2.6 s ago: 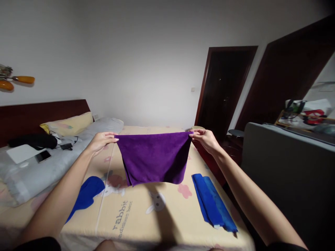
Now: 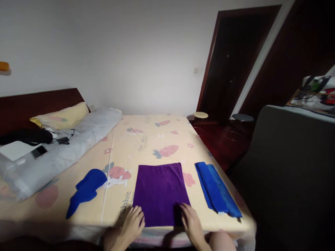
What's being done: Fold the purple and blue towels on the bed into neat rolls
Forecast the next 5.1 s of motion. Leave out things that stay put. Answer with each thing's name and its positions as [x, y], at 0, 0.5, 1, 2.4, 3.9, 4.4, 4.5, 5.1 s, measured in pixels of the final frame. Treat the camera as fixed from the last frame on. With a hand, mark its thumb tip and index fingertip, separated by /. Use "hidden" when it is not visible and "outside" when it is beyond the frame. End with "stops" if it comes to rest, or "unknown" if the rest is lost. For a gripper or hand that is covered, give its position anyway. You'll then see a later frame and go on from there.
purple towel: [161, 194] [161, 194] [161, 194] [161, 194] [161, 193] [161, 186] stops
left hand: [141, 218]/[145, 215] [137, 218]/[139, 206] [158, 214]/[162, 202] [152, 188]/[155, 179] [130, 225]/[139, 218] [135, 204]/[133, 206] [136, 204]/[134, 206] [141, 205]/[138, 202]
right hand: [183, 215]/[178, 207] [185, 221]/[186, 207] [162, 215]/[158, 204] [163, 194]/[162, 183] unknown

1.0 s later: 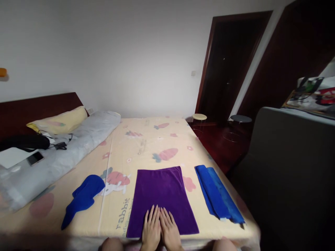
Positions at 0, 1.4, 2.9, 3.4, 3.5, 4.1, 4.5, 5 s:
purple towel: [161, 199] [161, 199] [161, 197] [160, 191] stops
left hand: [157, 221]/[162, 208] [151, 193]/[154, 184] [129, 233]/[138, 225] [133, 211]/[132, 214] [134, 211]/[132, 213] [140, 212]/[137, 208] [156, 215]/[158, 208] [131, 224]/[139, 213]
right hand: [162, 222]/[158, 210] [163, 199]/[161, 187] unknown

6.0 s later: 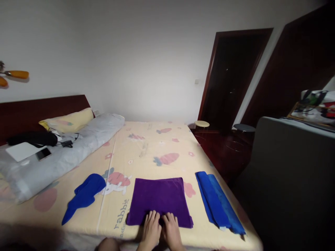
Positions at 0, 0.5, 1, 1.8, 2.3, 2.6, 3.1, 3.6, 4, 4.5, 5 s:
purple towel: [160, 202] [160, 202] [159, 204] [159, 203] [157, 208] [157, 206] [157, 206] [157, 210] [155, 205] [157, 204] [156, 196]
left hand: [153, 224]/[157, 213] [127, 227]/[136, 215] [128, 215]/[133, 210] [130, 221]/[137, 211] [128, 215]/[133, 210] [146, 218]/[153, 207] [130, 224]/[137, 209] [130, 211]/[135, 206] [145, 214]/[149, 199] [137, 217]/[142, 200] [149, 214]/[149, 206]
right hand: [168, 225]/[163, 217] [192, 231]/[186, 219] [190, 218]/[187, 212] [185, 221]/[180, 212] [186, 212]/[183, 208] [169, 214]/[164, 206] [183, 219]/[176, 206] [183, 206]/[179, 201] [165, 213]/[159, 201] [180, 205]/[174, 196] [165, 193]/[160, 186]

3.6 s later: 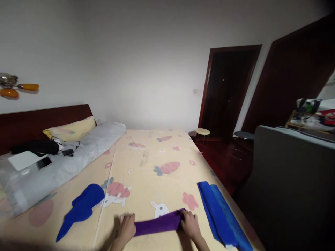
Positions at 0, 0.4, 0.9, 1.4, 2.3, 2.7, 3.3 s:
purple towel: [158, 224] [156, 219] [158, 217] [157, 208] [162, 218] [196, 170] [225, 203]
left hand: [129, 225]/[135, 220] [145, 230]/[150, 212] [137, 233]/[142, 213] [149, 229]/[150, 220] [163, 247]/[160, 235] [161, 246]/[160, 232] [161, 244]/[160, 237]
right hand: [186, 220]/[181, 214] [166, 228]/[160, 214] [182, 219]/[176, 208] [165, 204]/[160, 196] [170, 201]/[165, 192] [198, 153]/[196, 149] [246, 242]/[237, 225]

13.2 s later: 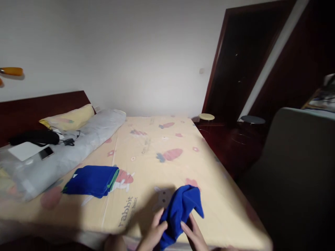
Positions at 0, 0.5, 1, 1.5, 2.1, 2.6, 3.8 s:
blue towel: [180, 209] [183, 227] [185, 206] [176, 198] [174, 212] [173, 211] [173, 190]
right hand: [182, 220]/[180, 206] [188, 219]/[184, 217] [206, 189]/[199, 183] [168, 226]/[170, 226] [212, 201]/[209, 201] [252, 196]/[248, 192] [238, 217]/[228, 210]

